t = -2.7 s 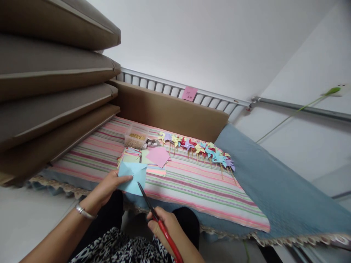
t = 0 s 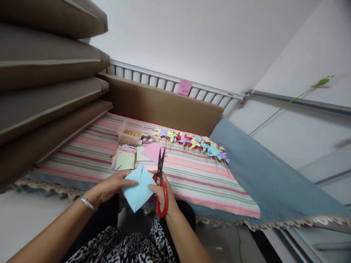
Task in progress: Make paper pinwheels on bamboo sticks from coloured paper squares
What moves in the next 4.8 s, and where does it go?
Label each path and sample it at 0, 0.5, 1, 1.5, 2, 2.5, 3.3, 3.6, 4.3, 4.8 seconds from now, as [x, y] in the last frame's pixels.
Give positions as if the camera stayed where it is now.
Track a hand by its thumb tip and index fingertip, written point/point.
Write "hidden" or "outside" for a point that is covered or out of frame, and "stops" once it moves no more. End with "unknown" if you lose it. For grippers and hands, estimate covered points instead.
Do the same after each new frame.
light blue paper square: [139, 187] [130, 180] [124, 178] [126, 179] [126, 178] [122, 175] [141, 185] [134, 182] [124, 180] [124, 181]
red-handled scissors: [160, 180] [151, 190] [151, 220] [150, 217] [150, 218] [159, 224] [159, 183] [153, 187] [153, 221] [155, 221]
left hand: [136, 183]/[139, 181] [133, 178]/[133, 175] [126, 176]/[126, 174] [128, 178]/[129, 175] [129, 178]/[129, 175] [125, 175]/[125, 173] [133, 181]/[137, 181] [136, 181]/[137, 178] [126, 180]/[127, 178] [127, 180]/[127, 179]
right hand: [149, 186]/[153, 173] [141, 192]/[145, 181] [138, 223]/[139, 221] [138, 220]/[138, 221] [138, 221]/[138, 223] [156, 232]/[148, 219] [149, 185]/[153, 174] [144, 188]/[148, 178] [142, 225]/[142, 225] [144, 228]/[144, 226]

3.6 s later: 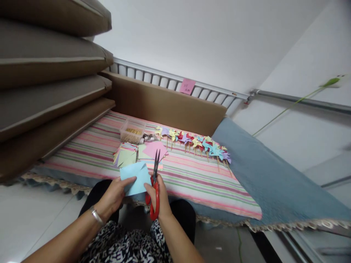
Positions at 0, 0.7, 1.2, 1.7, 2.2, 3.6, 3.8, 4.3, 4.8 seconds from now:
light blue paper square: [135, 178] [127, 176] [127, 177] [129, 179] [129, 177] [132, 180] [126, 177] [127, 180] [128, 181]
red-handled scissors: [154, 184] [154, 216] [156, 217] [156, 216] [155, 216] [153, 191] [153, 212] [153, 218] [153, 217]
left hand: [138, 178]/[139, 174] [129, 176]/[129, 174] [129, 176]/[129, 175] [131, 177]/[131, 176] [131, 176]/[131, 175] [134, 177]/[135, 174] [128, 175]/[127, 173] [130, 177]/[129, 176] [131, 178]/[130, 178]
right hand: [146, 185]/[150, 175] [143, 220]/[143, 220] [145, 223]/[145, 221] [145, 221]/[144, 222] [147, 223]/[146, 221] [144, 193]/[146, 183] [141, 216]/[143, 207] [143, 222]/[142, 221] [142, 221]/[142, 222]

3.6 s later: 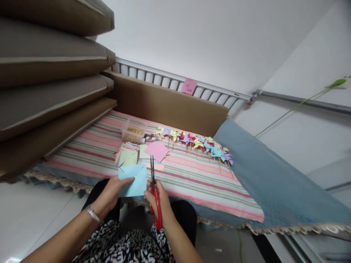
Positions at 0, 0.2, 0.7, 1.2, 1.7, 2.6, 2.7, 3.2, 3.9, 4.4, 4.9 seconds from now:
light blue paper square: [133, 180] [127, 177] [128, 180] [130, 181] [131, 181] [127, 178] [131, 183] [143, 190] [128, 178] [130, 180] [131, 181]
red-handled scissors: [154, 191] [154, 213] [154, 219] [154, 218] [155, 217] [166, 226] [172, 210] [163, 184] [158, 209] [156, 218] [157, 218]
left hand: [136, 177]/[136, 174] [130, 175]/[129, 173] [131, 177]/[131, 175] [132, 178]/[132, 178] [132, 178]/[132, 176] [130, 175]/[130, 173] [133, 181]/[134, 179] [141, 185]/[143, 187] [130, 177]/[131, 174] [133, 179]/[133, 178] [134, 180]/[133, 179]
right hand: [145, 193]/[148, 183] [143, 217]/[144, 208] [144, 223]/[143, 222] [143, 222]/[144, 223] [143, 220]/[144, 222] [161, 223]/[154, 216] [163, 212]/[160, 200] [154, 187]/[155, 176] [148, 212]/[148, 203] [145, 223]/[146, 224] [148, 225]/[148, 226]

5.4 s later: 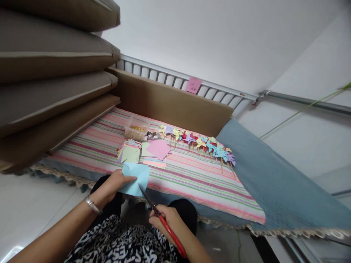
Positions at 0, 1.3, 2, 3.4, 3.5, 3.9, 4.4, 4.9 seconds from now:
light blue paper square: [135, 178] [132, 170] [147, 177] [137, 177] [137, 177] [133, 176] [134, 178] [134, 181]
red-handled scissors: [160, 216] [189, 176] [190, 169] stops
left hand: [137, 178]/[137, 178] [134, 169]/[134, 167] [147, 178]/[146, 179] [133, 175]/[134, 172] [134, 175]/[135, 172] [130, 177]/[131, 173] [131, 175]/[133, 172] [136, 181]/[135, 184]
right hand: [149, 220]/[149, 222] [189, 178]/[188, 173] [149, 174]/[150, 168] [142, 194]/[137, 189] [144, 193]/[137, 189] [141, 196]/[133, 190] [142, 195]/[135, 193] [136, 192]/[136, 194]

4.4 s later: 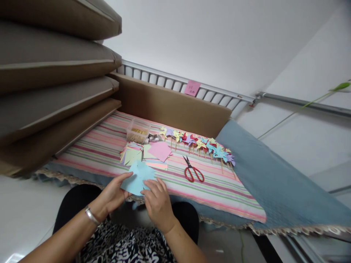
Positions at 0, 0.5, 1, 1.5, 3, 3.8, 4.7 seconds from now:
light blue paper square: [138, 179] [138, 182] [138, 184] [138, 187] [136, 180] [142, 182] [139, 184]
left hand: [135, 176]/[137, 174] [140, 182]/[139, 185] [140, 184]/[140, 185] [140, 186]/[138, 187] [137, 178]/[136, 179] [143, 184]/[143, 184] [141, 188]/[141, 188]
right hand: [146, 195]/[140, 194] [140, 193]/[140, 194] [142, 188]/[141, 189] [143, 186]/[146, 168] [153, 191]/[150, 179] [145, 187]/[144, 188] [144, 188]/[144, 186]

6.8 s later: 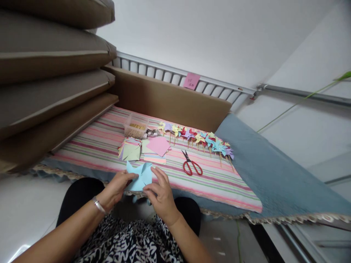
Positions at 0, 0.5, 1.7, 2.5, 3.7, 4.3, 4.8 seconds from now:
light blue paper square: [140, 177] [141, 181] [145, 186] [144, 179] [141, 177] [142, 180] [141, 181]
left hand: [140, 175]/[140, 175] [143, 182]/[145, 180] [143, 188]/[145, 187] [146, 179]/[147, 179] [142, 176]/[142, 176] [146, 181]/[146, 182] [144, 182]/[146, 182]
right hand: [147, 189]/[143, 189] [144, 184]/[143, 183] [147, 186]/[145, 168] [145, 176]/[148, 169] [149, 188]/[146, 187] [148, 182]/[146, 183] [148, 182]/[146, 183]

